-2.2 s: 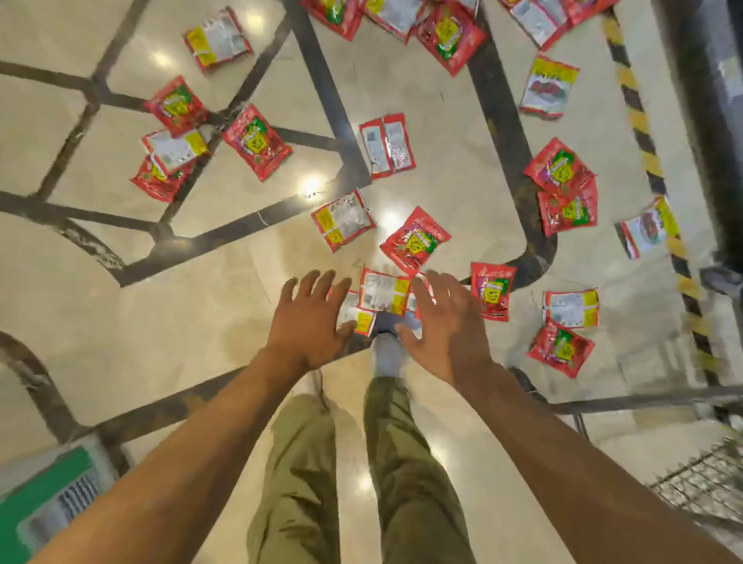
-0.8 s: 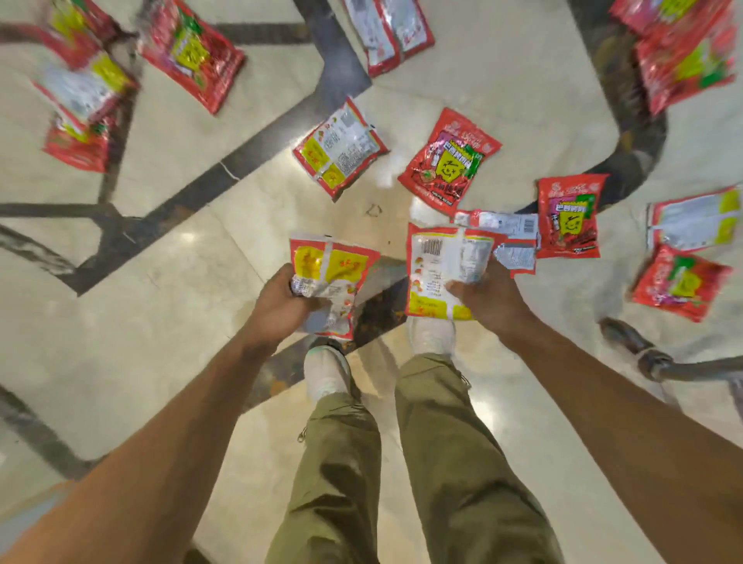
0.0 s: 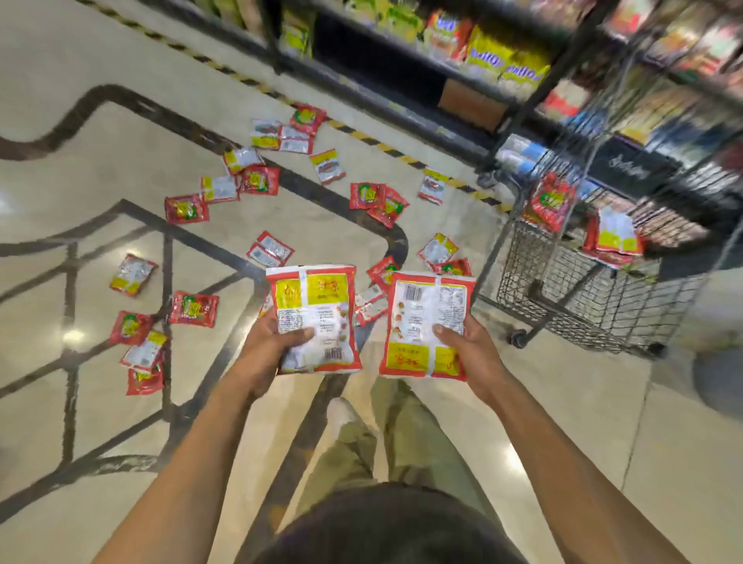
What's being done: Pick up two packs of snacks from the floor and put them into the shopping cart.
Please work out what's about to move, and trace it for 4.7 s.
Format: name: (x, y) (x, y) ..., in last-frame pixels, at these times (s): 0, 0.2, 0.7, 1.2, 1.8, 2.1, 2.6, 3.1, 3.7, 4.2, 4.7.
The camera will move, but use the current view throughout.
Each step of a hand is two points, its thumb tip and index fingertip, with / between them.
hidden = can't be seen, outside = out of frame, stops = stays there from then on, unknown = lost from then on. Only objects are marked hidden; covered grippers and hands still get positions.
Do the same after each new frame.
white and yellow snack pack with red edges: (313, 317) (378, 306) (557, 287) (667, 244) (647, 188) (590, 190) (546, 197) (567, 188) (564, 197) stops
white and yellow snack pack with red edges: (427, 326) (507, 338) (674, 362) outside (722, 233) (658, 220) (617, 231) stops
left hand: (313, 335)/(311, 310) (368, 326)/(371, 298) (560, 306)/(551, 277) (674, 255)/(667, 235) (654, 187)/(650, 181) (593, 188)/(591, 182) (560, 188)/(538, 193) (573, 187)/(560, 169) (646, 214)/(648, 180) (633, 289)/(612, 244) (419, 345)/(387, 308)
right hand: (433, 335)/(434, 312) (514, 352)/(519, 322) (683, 377)/(698, 350) outside (738, 235)/outside (675, 218)/(677, 211) (632, 230)/(630, 225) (641, 225)/(644, 224) (700, 232)/(704, 227) (705, 303)/(712, 277) (504, 335)/(512, 297)

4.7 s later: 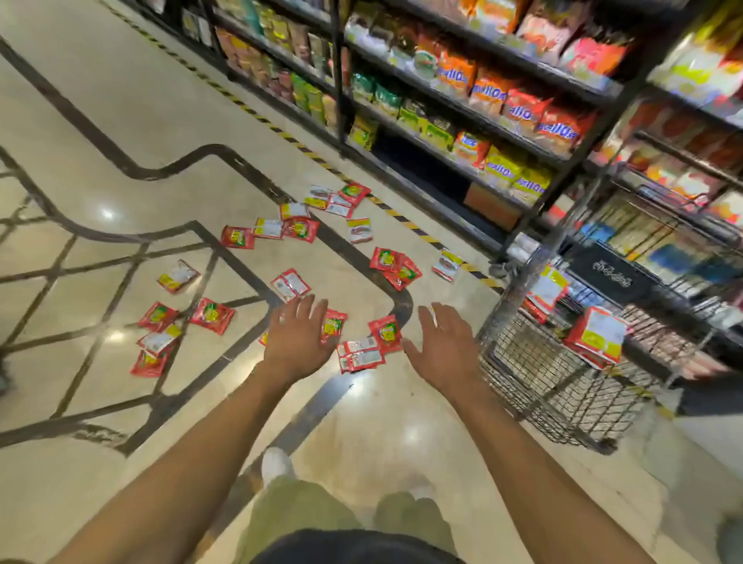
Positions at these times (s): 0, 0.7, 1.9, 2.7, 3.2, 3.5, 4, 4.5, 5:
red snack pack with yellow cartoon: (149, 363) (149, 363) (149, 363) (150, 362) (115, 345) (28, 316) outside outside outside
white and yellow snack pack with red edges: (160, 340) (160, 340) (160, 340) (162, 342) (139, 319) (83, 278) (17, 205) (1, 188) (74, 239)
left hand: (337, 333)/(322, 301) (49, 327)/(31, 303) (48, 314)/(36, 312) (146, 358)/(138, 357) (109, 346)/(105, 350) (23, 317)/(23, 316) outside outside outside
right hand: (405, 341)/(425, 318) (105, 301)/(126, 272) (66, 293)/(69, 281) (159, 344)/(150, 335) (131, 319)/(132, 315) (74, 274)/(73, 271) (5, 201)/(14, 194) outside (13, 234)/(98, 229)

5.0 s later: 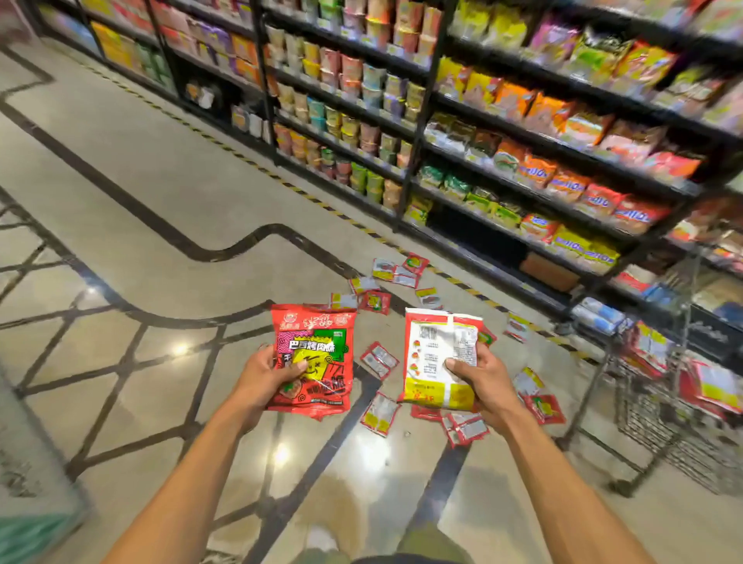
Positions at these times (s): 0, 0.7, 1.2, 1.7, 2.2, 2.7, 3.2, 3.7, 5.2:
red snack pack with yellow cartoon: (311, 359) (686, 526) outside outside outside outside outside (698, 336) outside
white and yellow snack pack with red edges: (441, 358) outside outside outside outside outside outside (727, 382) hidden
left hand: (312, 370)/(305, 355) (648, 509)/(643, 494) outside outside outside outside (725, 332)/(726, 328) (667, 342)/(655, 343) (666, 380)/(635, 351)
right hand: (440, 363)/(449, 346) outside outside outside outside outside outside (734, 378)/(734, 381) (699, 369)/(685, 343)

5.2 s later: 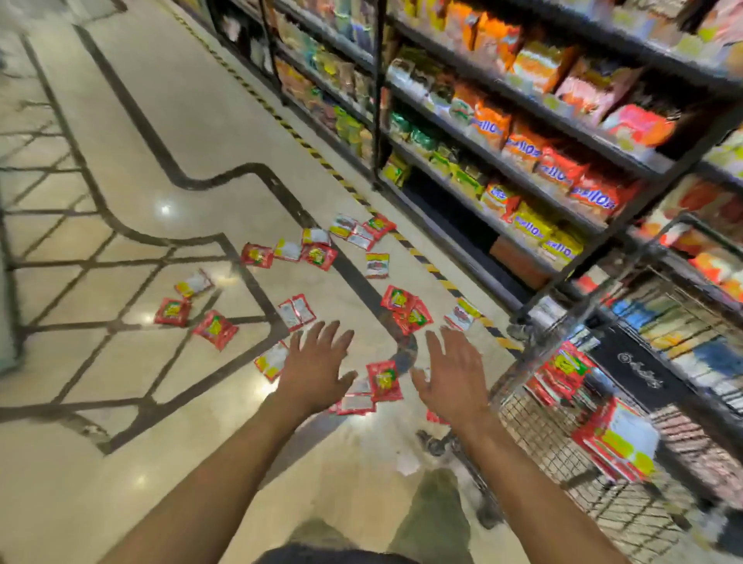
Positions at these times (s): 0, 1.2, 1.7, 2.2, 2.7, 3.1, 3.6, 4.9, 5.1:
red snack pack with yellow cartoon: (173, 312) (173, 312) (173, 312) (173, 312) (173, 312) (171, 310) (167, 316) (46, 224) (53, 270)
red snack pack with yellow cartoon: (216, 329) (216, 329) (216, 329) (216, 329) (216, 329) (213, 330) (212, 333) (34, 305) (28, 364)
left hand: (356, 372)/(349, 332) (23, 270)/(8, 242) outside (38, 215)/(52, 200) (137, 283)/(149, 271) (171, 318)/(177, 302) (162, 317)/(168, 313) (41, 218)/(62, 216) (48, 264)/(73, 262)
right hand: (416, 372)/(432, 341) (103, 257)/(125, 237) (61, 216)/(90, 203) (84, 216)/(110, 207) (161, 284)/(181, 279) (200, 327)/(216, 313) (207, 325)/(214, 325) (15, 293)/(28, 297) (7, 355)/(19, 364)

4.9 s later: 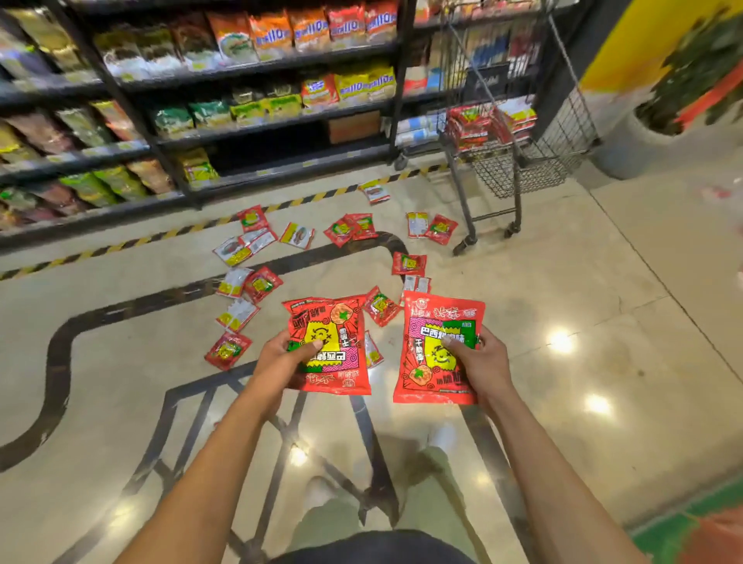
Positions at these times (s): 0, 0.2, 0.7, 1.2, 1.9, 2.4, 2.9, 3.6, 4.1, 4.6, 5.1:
red snack pack with yellow cartoon: (329, 345) (422, 307) (569, 232) (594, 165) (572, 72) (530, 68) (476, 113) (479, 103) (479, 107) (479, 107) hidden
red snack pack with yellow cartoon: (440, 348) (512, 324) (655, 271) (678, 202) (646, 83) (571, 75) (518, 111) stops
left hand: (322, 345)/(319, 331) (420, 305)/(413, 293) (572, 229)/(562, 223) (597, 158)/(591, 155) (575, 60)/(570, 58) (531, 55)/(527, 57) (480, 99)/(473, 112) (492, 99)/(473, 93) (531, 67)/(511, 70) (508, 141)/(476, 141) (490, 270)/(453, 280)
right hand: (442, 342)/(448, 331) (527, 315)/(534, 306) (689, 253)/(694, 247) (709, 176)/(713, 175) (666, 53)/(668, 51) (581, 50)/(580, 48) (528, 88)/(524, 91) (526, 92)/(525, 82) (537, 65)/(529, 55) (517, 122)/(498, 113) (479, 220)/(449, 205)

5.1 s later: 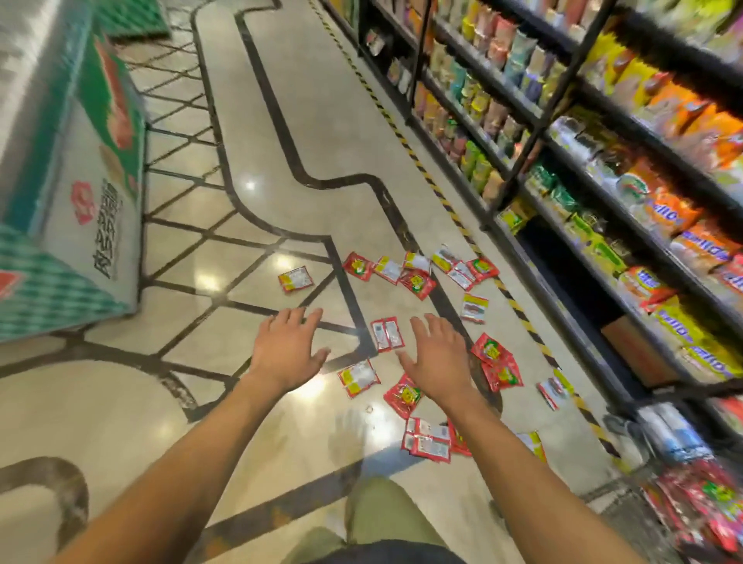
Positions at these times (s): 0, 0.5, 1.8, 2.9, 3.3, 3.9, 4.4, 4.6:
white and yellow snack pack with red edges: (295, 279) (295, 279) (295, 279) (300, 281) (306, 237) (327, 157) (360, 214) (368, 277)
red snack pack with yellow cartoon: (359, 266) (359, 266) (359, 266) (352, 268) (353, 239) (367, 191) (367, 293) (357, 382)
left hand: (330, 347)/(319, 309) (282, 257)/(273, 231) (307, 209)/(305, 203) (302, 279)/(296, 276) (311, 231)/(305, 233) (329, 150)/(334, 149) (362, 208)/(377, 205) (369, 272)/(389, 269)
right hand: (397, 349)/(414, 321) (337, 262)/(353, 245) (340, 205)/(352, 208) (350, 267)/(359, 263) (349, 232)/(358, 239) (369, 185)/(377, 189) (366, 288)/(379, 299) (358, 378)/(372, 396)

